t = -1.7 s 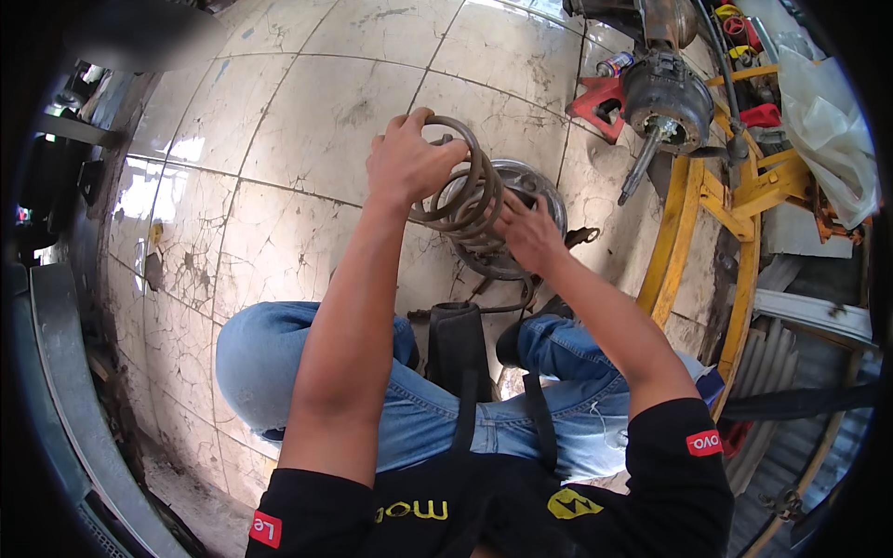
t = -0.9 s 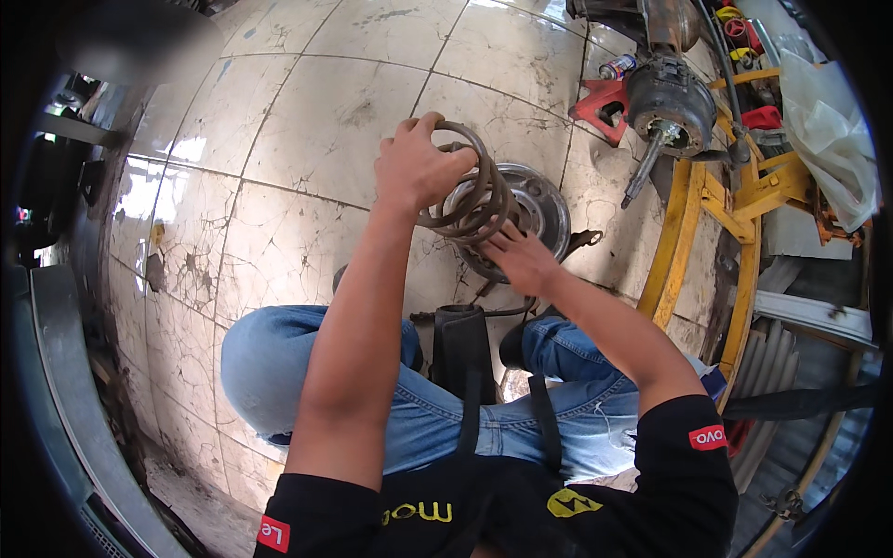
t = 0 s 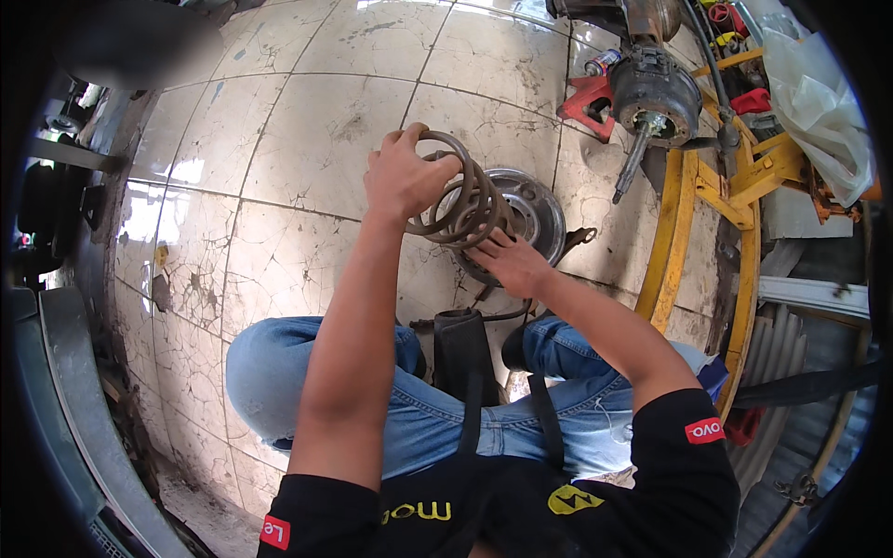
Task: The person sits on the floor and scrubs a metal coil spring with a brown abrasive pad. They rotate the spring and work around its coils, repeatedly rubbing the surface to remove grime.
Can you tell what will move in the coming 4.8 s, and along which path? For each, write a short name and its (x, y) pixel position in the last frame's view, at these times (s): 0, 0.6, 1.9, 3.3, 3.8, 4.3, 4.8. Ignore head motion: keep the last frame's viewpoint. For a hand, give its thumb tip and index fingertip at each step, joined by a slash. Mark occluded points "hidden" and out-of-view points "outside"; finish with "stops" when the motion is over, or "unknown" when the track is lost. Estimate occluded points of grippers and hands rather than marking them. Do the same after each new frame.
brown abrasive pad: hidden hidden hidden hidden (491, 178) (506, 190) (511, 202)
right hand: (503, 256)/(472, 235) (476, 255)/(467, 233) (486, 257)/(476, 241) (511, 246)/(479, 227) (504, 221)/(466, 201) (515, 226)/(481, 211) (515, 236)/(482, 216)

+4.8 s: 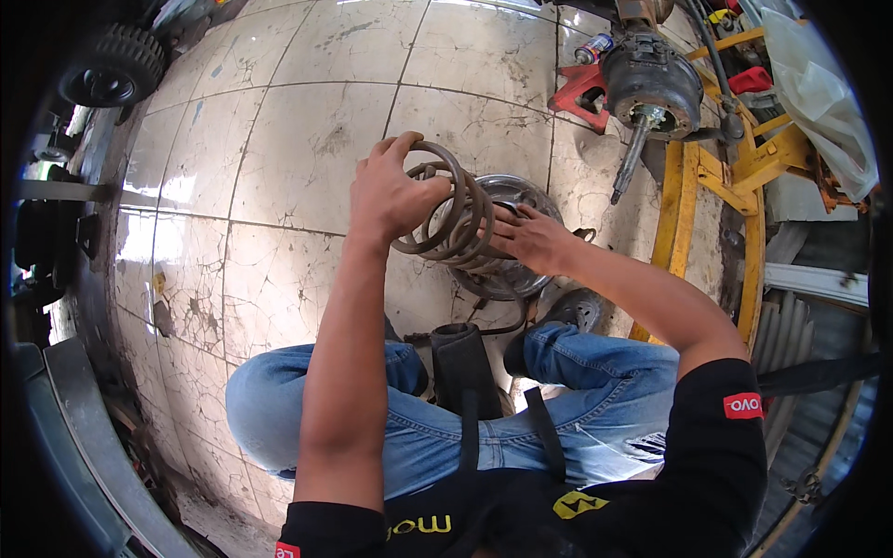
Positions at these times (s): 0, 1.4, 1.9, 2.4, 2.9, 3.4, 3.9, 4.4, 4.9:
brown abrasive pad: (505, 211) hidden hidden (509, 216) (506, 214) (494, 234) (501, 219) (504, 207) (496, 199)
left hand: (435, 183)/(410, 139) (414, 161)/(365, 150) (417, 165)/(367, 150) (414, 163)/(363, 151) (417, 163)/(368, 152) (420, 166)/(378, 146) (419, 170)/(379, 145) (424, 172)/(384, 146) (435, 187)/(413, 144)
right hand: (511, 246)/(476, 227) (479, 257)/(462, 239) (483, 251)/(467, 230) (513, 209)/(505, 204) (531, 188)/(481, 196) (524, 195)/(473, 204) (527, 181)/(478, 196) (530, 175)/(485, 187) (510, 160)/(475, 186)

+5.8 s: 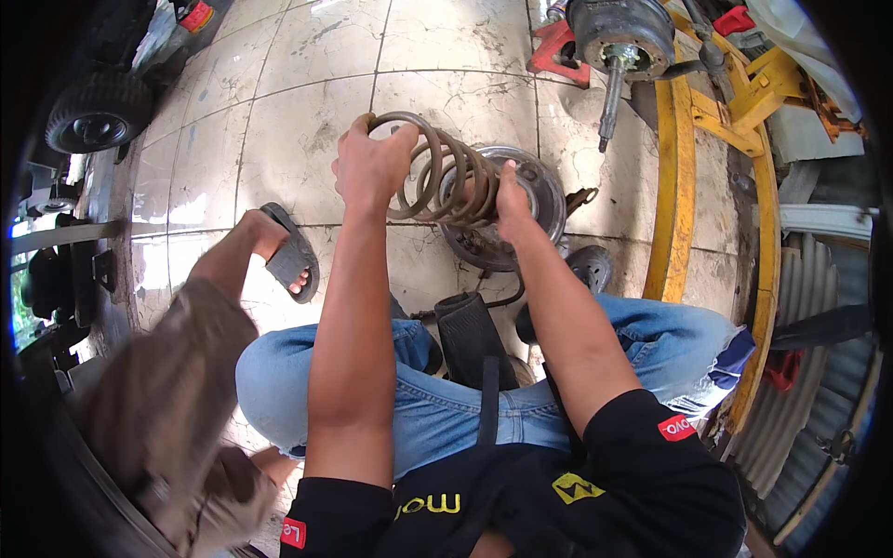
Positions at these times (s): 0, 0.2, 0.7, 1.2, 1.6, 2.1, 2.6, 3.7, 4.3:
metal coil spring: (437, 172) (437, 171) (415, 178) (418, 187) (421, 173) (429, 167) (428, 161) (436, 163) (439, 163)
left hand: (406, 133)/(367, 121) (405, 128)/(361, 120) (381, 149)/(348, 153) (372, 152)/(335, 156) (391, 149)/(345, 134) (389, 141)/(339, 133) (416, 132)/(356, 128) (424, 134)/(362, 129) (424, 135)/(365, 127)
right hand: (510, 162)/(489, 181) (508, 184)/(476, 190) (495, 163)/(473, 178) (493, 143)/(475, 170) (499, 165)/(479, 182) (501, 173)/(487, 187) (476, 226)/(480, 194) (449, 227)/(439, 201) (448, 235)/(437, 204)

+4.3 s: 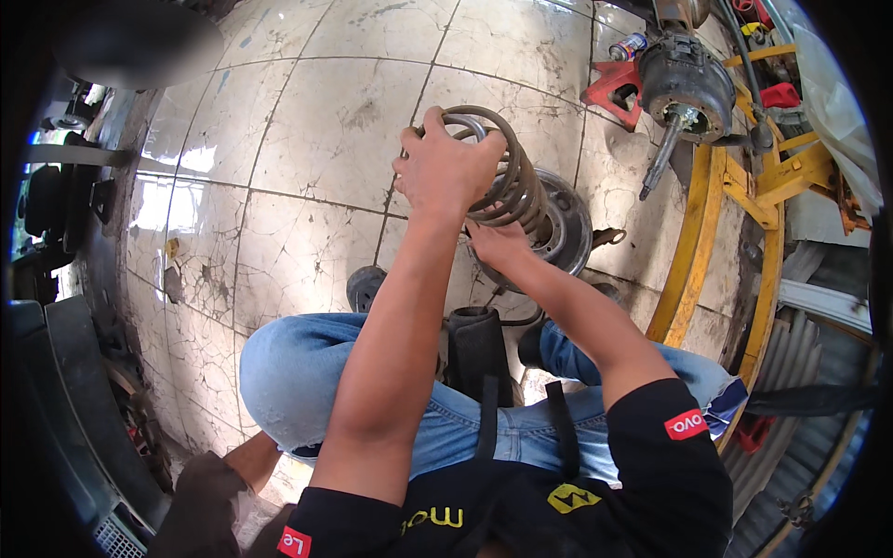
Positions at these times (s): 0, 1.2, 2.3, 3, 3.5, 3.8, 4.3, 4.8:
metal coil spring: (495, 174) (492, 169) (484, 176) (471, 172) (482, 174) (476, 172) (482, 175) (467, 177)
brown abrasive pad: hidden (526, 200) (504, 227) (517, 198) (526, 195) (529, 197) (496, 208) (537, 211)
left hand: (491, 143)/(426, 117) (495, 142)/(434, 111) (474, 144)/(416, 112) (456, 142)/(404, 113) (464, 147)/(412, 115) (462, 142)/(408, 112) (460, 142)/(410, 110) (431, 146)/(389, 125)
right hand: (472, 244)/(468, 211) (504, 238)/(506, 211) (532, 191)/(508, 191) (532, 185)/(514, 179) (548, 175)/(512, 173) (554, 175)/(515, 172) (532, 183)/(505, 182) (561, 191)/(541, 198)

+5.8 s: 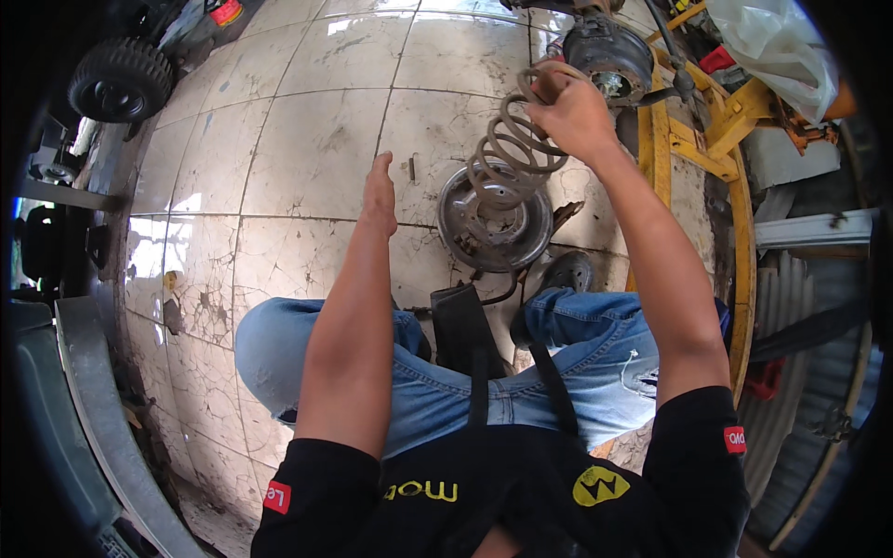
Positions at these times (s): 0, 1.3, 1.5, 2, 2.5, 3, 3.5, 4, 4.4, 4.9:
metal coil spring: (516, 142) (486, 174) (484, 185) (491, 184) (475, 194) (479, 192) (480, 194) (488, 200) (484, 185) (508, 185)
brown abrasive pad: (547, 86) (477, 199) (537, 160) (595, 186) (545, 186) (537, 171) (527, 176) (537, 172) (503, 130) (505, 124)
left hand: (388, 153)/(379, 165) (463, 127)/(465, 140) (470, 138)/(470, 157) (490, 130)/(470, 160) (473, 136)/(464, 167) (476, 130)/(469, 158) (460, 141)/(460, 164) (472, 144)/(474, 163) (444, 122)/(453, 146) (462, 151)/(496, 166)
right hand: (534, 109)/(542, 96) (480, 200)/(476, 191) (541, 171)/(538, 164) (603, 178)/(599, 174) (555, 175)/(544, 173) (536, 166)/(521, 164) (525, 172)/(510, 167) (534, 166)/(522, 163) (505, 124)/(507, 133) (510, 119)/(523, 137)

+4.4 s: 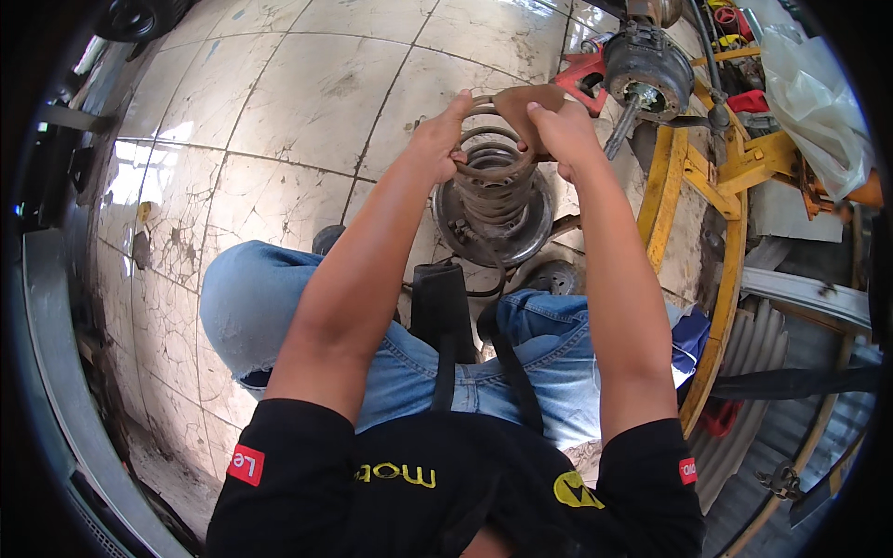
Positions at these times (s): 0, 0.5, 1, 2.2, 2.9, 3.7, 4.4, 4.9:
metal coil spring: (494, 165) (519, 171) (511, 163) (494, 161) (496, 156) (510, 153) (507, 159) (508, 167)
brown abrasive pad: (527, 113) (530, 108) (542, 108) (514, 152) (592, 159) (509, 173) (544, 153) (535, 160)
left hand: (467, 90)/(469, 117) (480, 125)/(511, 147) (476, 111)/(499, 132) (459, 122)/(461, 126) (459, 120)/(463, 126) (477, 116)/(475, 128) (482, 117)/(479, 127) (488, 121)/(485, 131)
right hand: (532, 108)/(530, 117) (538, 104)/(545, 125) (552, 102)/(548, 123) (571, 154)/(529, 139) (616, 162)/(598, 153) (508, 195)/(523, 151) (520, 200)/(548, 140) (529, 193)/(547, 143)

